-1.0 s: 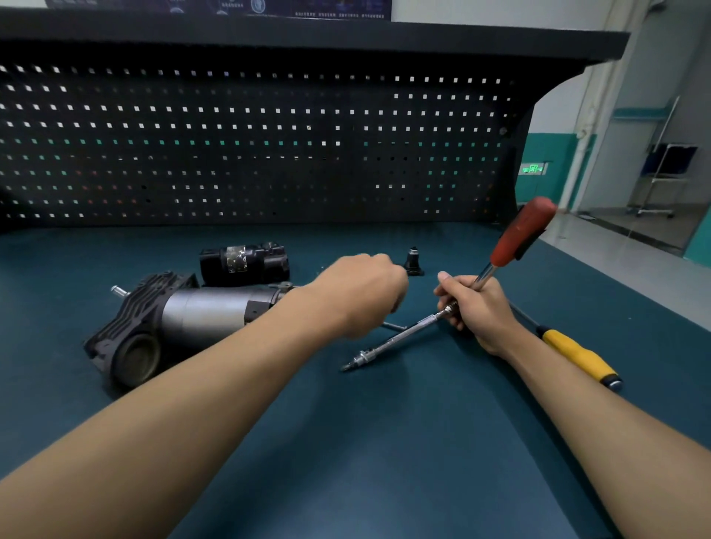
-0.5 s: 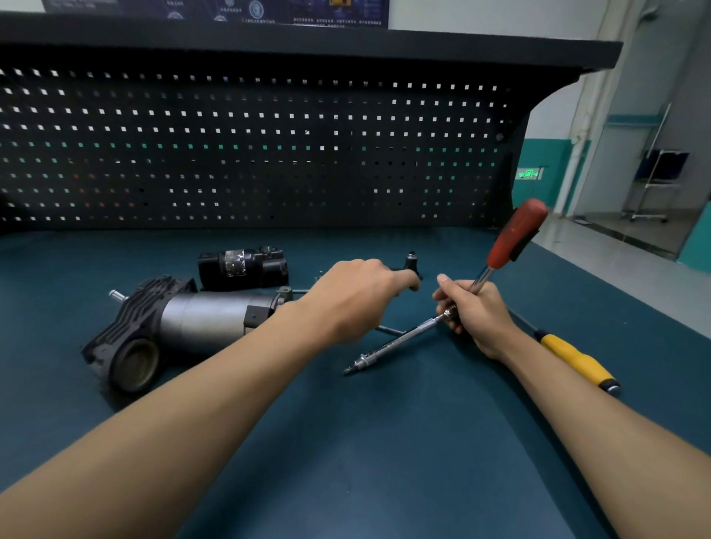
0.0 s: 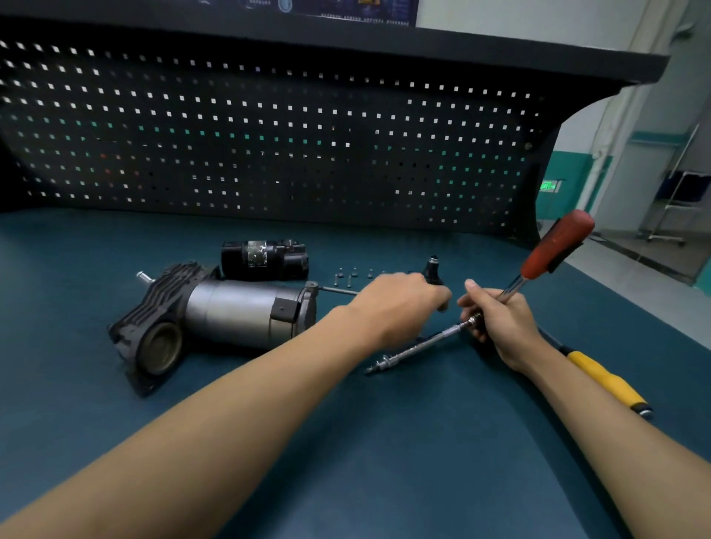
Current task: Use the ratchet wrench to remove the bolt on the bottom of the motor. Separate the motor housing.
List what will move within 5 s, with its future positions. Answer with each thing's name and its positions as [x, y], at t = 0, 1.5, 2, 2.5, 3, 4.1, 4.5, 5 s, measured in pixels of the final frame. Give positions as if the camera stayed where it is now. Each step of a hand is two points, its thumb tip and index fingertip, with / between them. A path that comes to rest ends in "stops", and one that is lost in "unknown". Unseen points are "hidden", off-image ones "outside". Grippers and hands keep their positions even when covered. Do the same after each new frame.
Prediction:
red-handled ratchet wrench with extension: [512, 289] [453, 373] stops
silver motor with black finned housing: [220, 313] [233, 318] [199, 318] [180, 306] [184, 306] [204, 307] [210, 318] [210, 316]
long steel bolt: [352, 292] hidden hidden [380, 348] [380, 348] [380, 348] [380, 348] hidden
left hand: [418, 302]/[443, 295] [249, 358]/[284, 298] [229, 355]/[268, 284] [230, 342]/[256, 272] [232, 343]/[262, 269] [251, 350]/[270, 280] [260, 366]/[278, 290] [258, 361]/[264, 318]
right hand: [465, 279]/[459, 306] [272, 391]/[275, 265] [261, 358]/[264, 276] [262, 339]/[250, 255] [266, 337]/[252, 257] [301, 239]/[297, 321] [270, 267]/[278, 353] [281, 282]/[265, 352]

